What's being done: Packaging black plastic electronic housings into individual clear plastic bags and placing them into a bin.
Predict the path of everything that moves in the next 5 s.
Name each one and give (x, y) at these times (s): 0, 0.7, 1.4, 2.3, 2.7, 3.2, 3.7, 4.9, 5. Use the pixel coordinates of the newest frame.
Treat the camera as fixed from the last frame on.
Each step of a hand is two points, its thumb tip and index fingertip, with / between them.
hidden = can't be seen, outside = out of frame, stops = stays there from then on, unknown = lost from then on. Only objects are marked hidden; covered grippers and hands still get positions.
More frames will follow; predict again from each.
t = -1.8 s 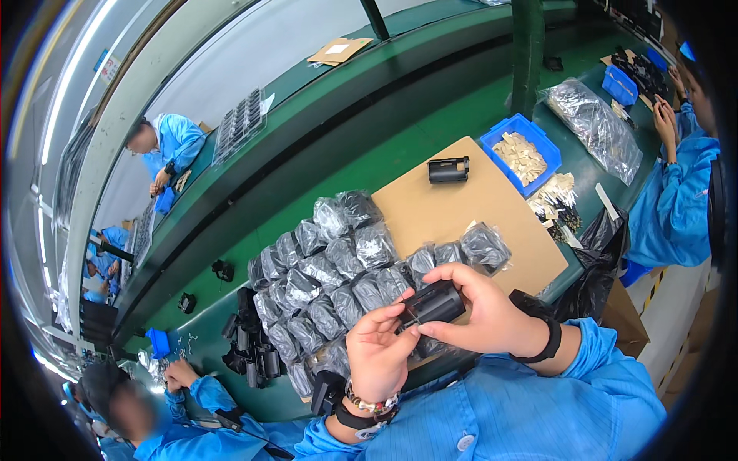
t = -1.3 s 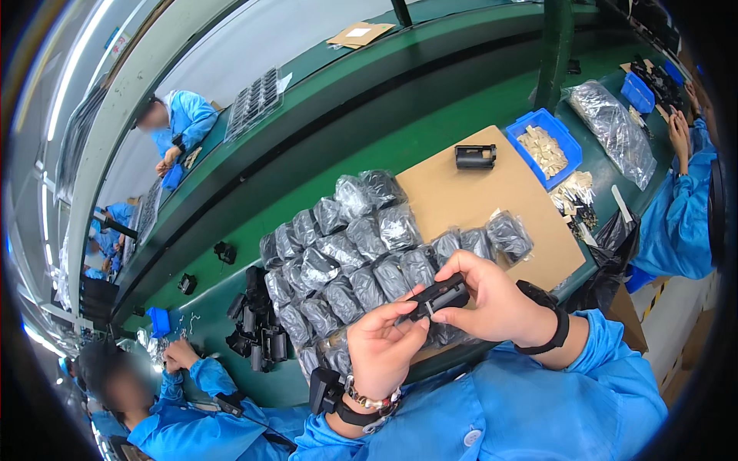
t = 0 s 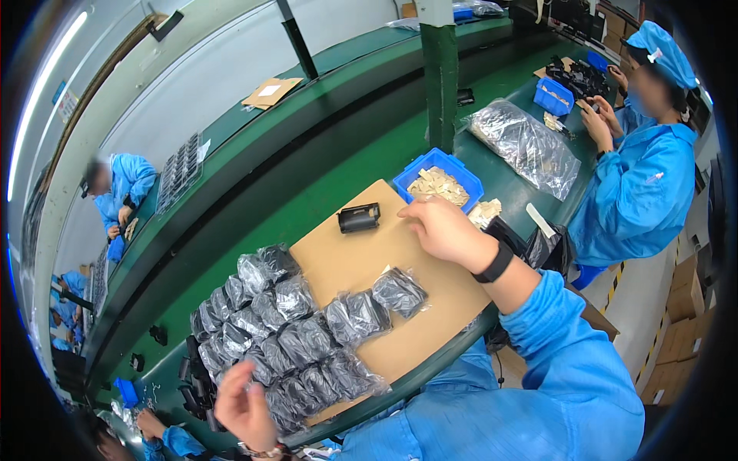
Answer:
black plastic housing: (359, 218) (359, 218) (359, 218) (359, 218) (359, 218) (359, 218) (353, 223) (305, 329) (306, 337)
small black part with flex cable: hidden hidden hidden (377, 334) (353, 302) (390, 290) (448, 251) hidden hidden
left hand: (258, 391)/(249, 379) (345, 389)/(347, 375) (361, 376)/(359, 363) (376, 345)/(377, 338) (343, 319)/(345, 310) (384, 334)/(391, 326) (355, 238)/(344, 217) (306, 366)/(279, 324) (300, 372)/(279, 328)
right hand: (417, 225)/(409, 220) (452, 246)/(458, 246) (472, 223)/(474, 223) (389, 349)/(378, 337) (442, 207)/(439, 199) (404, 303)/(395, 305) (453, 261)/(449, 260) (333, 362)/(330, 364) (332, 364)/(332, 365)

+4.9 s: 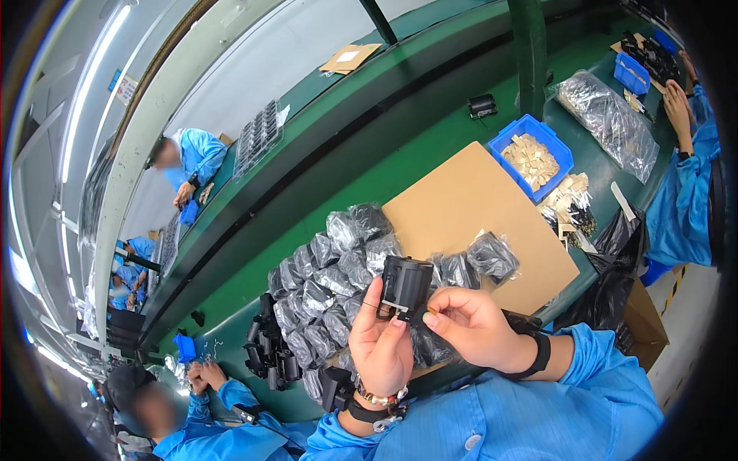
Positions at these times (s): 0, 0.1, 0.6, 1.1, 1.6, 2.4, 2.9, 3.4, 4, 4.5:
black plastic housing: (406, 286) (405, 294) (401, 298) (402, 300) (408, 303) (410, 300) (417, 301) (421, 310) (421, 310) (422, 318)
left hand: (400, 325)/(377, 280) (391, 331)/(375, 284) (408, 336)/(374, 289) (407, 335)/(375, 290) (411, 340)/(381, 294) (411, 333)/(385, 290) (417, 334)/(390, 290) (424, 352)/(388, 301) (421, 349)/(390, 296) (395, 338)/(407, 291)
right hand: (427, 323)/(424, 325) (426, 325)/(425, 327) (423, 330)/(423, 330) (421, 331)/(425, 329) (431, 319)/(437, 317) (433, 311)/(439, 312) (431, 318)/(434, 284) (439, 332)/(435, 293) (434, 333)/(432, 287) (436, 318)/(435, 280)

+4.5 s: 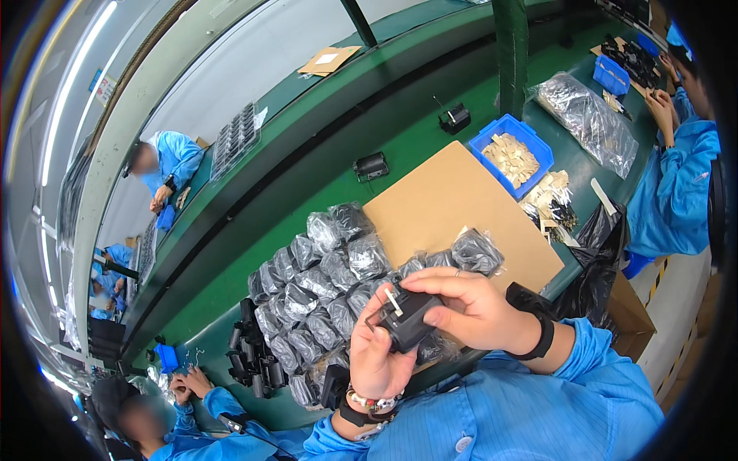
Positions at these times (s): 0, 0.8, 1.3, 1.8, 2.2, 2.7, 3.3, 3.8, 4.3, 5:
black plastic housing: (409, 316) (432, 290) (462, 286) (457, 295) (454, 294) (427, 324) (376, 348) (244, 344) hidden hidden
left hand: (383, 337)/(392, 290) (444, 327)/(426, 292) (461, 319)/(460, 290) (444, 315)/(425, 313) (437, 324)/(414, 297) (412, 354)/(403, 331) (370, 372)/(360, 364) (245, 362)/(240, 358) (255, 358)/(251, 353) (284, 272)/(274, 280)
right hand: (423, 315)/(420, 277) (459, 319)/(461, 305) (489, 308)/(497, 301) (526, 191)/(525, 164) (456, 314)/(448, 271) (425, 350)/(420, 317) (378, 366)/(378, 347) (383, 359)/(362, 331) (402, 265)/(387, 247) (296, 265)/(309, 248)

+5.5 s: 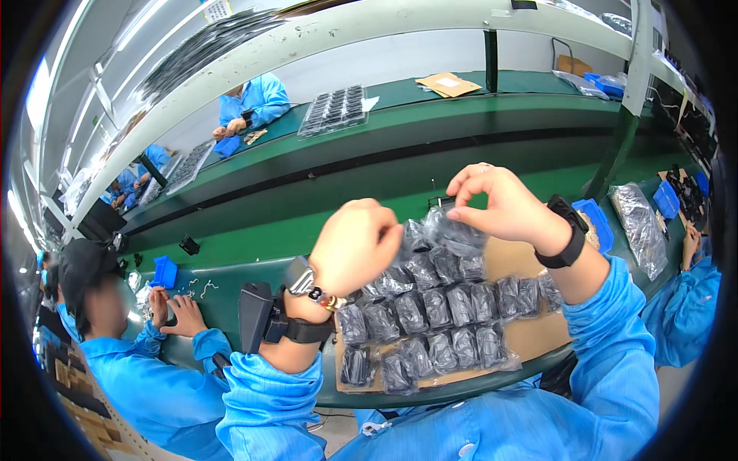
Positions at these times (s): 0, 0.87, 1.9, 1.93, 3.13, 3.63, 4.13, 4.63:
bunch of clear plastic bags: (459, 234) (519, 236) (506, 236) (511, 229) (523, 237) (525, 234) (494, 272) (525, 236)
bagged black housing: (343, 248) (343, 248) (343, 248) (343, 248) (345, 246) (361, 229) (335, 237) (335, 237)
left hand: (397, 233)/(389, 233) (405, 272)/(413, 263) (391, 286)/(392, 279) (389, 286)/(392, 279) (355, 276)/(350, 270) (374, 242)/(361, 254) (427, 214)/(425, 229) (308, 227)/(303, 222)
right hand: (456, 216)/(464, 212) (524, 212)/(529, 212) (505, 209)/(501, 207) (508, 207)/(504, 205) (512, 202)/(514, 202) (506, 185)/(523, 186) (464, 236)/(461, 236) (506, 200)/(515, 203)

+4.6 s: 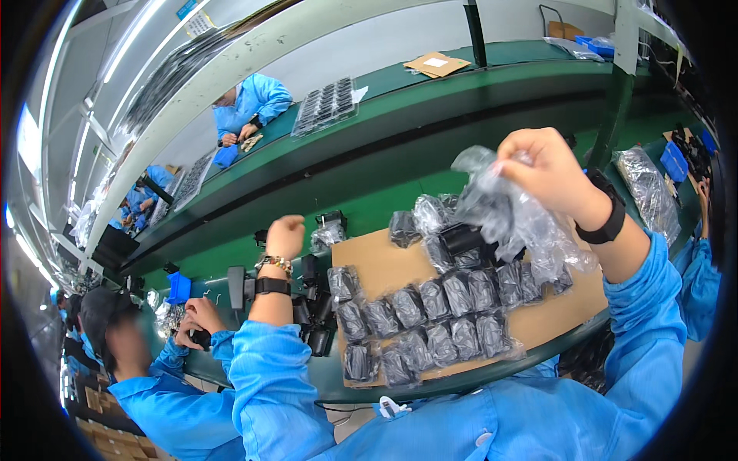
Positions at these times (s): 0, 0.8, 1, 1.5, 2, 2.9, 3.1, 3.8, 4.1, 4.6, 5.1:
bunch of clear plastic bags: (517, 219) (520, 226) (509, 236) (517, 269) (499, 269) (497, 252) (504, 246) (506, 276) (498, 266) (519, 234) (513, 242)
bagged black housing: (327, 236) (341, 209) (398, 224) (434, 232) (430, 215) hidden hidden hidden hidden hidden hidden
bagged black housing: (343, 282) (343, 282) (343, 282) (343, 282) (343, 282) (343, 282) (346, 282) (402, 264) (427, 247) (475, 211) hidden
bagged black housing: (352, 320) (352, 320) (352, 320) (352, 320) (352, 320) (352, 320) (352, 320) (352, 320) (354, 320) (358, 319) (340, 274)
left hand: (306, 227)/(302, 222) (321, 207)/(322, 200) (396, 215)/(396, 202) (440, 247)/(447, 228) (394, 246)/(399, 220) (331, 279)/(329, 268) (342, 286)/(331, 287) (400, 241)/(392, 240) (401, 239)/(402, 231) (349, 323)/(346, 330) (318, 269)/(338, 266)
right hand: (493, 181)/(503, 184) (498, 175)/(511, 181) (480, 195)/(488, 192) (468, 239)/(466, 236) (451, 241)/(474, 227) (470, 232)/(507, 217) (489, 208)/(522, 201) (449, 239)/(459, 234) (446, 234)/(449, 226) (497, 195)/(490, 192) (497, 205)/(495, 204)

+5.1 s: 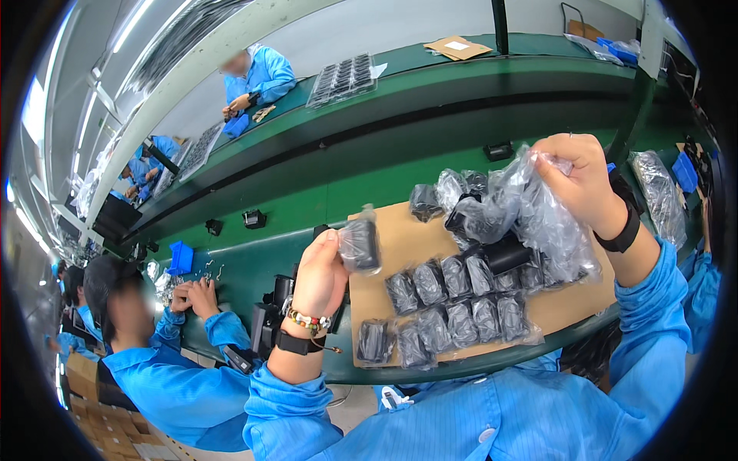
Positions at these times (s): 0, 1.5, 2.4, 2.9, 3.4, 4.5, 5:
bunch of clear plastic bags: (542, 219) (519, 229) (521, 262) (531, 231) (535, 242) (530, 224) (513, 217)
bagged black housing: (402, 292) (383, 260) (425, 230) (471, 203) hidden hidden hidden
bagged black housing: (429, 282) (429, 282) (429, 280) (429, 279) (403, 229) (463, 201) hidden
bagged black housing: (455, 277) (455, 277) hidden hidden hidden (450, 284) (394, 263)
left hand: (335, 237)/(356, 235) (380, 263)/(379, 266) (395, 203)/(419, 198) (427, 293)/(414, 271) (387, 249)/(378, 209) (445, 285)/(442, 292) (370, 250)/(401, 240)
right hand: (528, 181)/(527, 179) (498, 187)/(507, 183) (459, 232)/(454, 227) (501, 176)/(498, 170) (491, 196)/(489, 189) (494, 185)/(486, 180) (500, 166)/(508, 168)

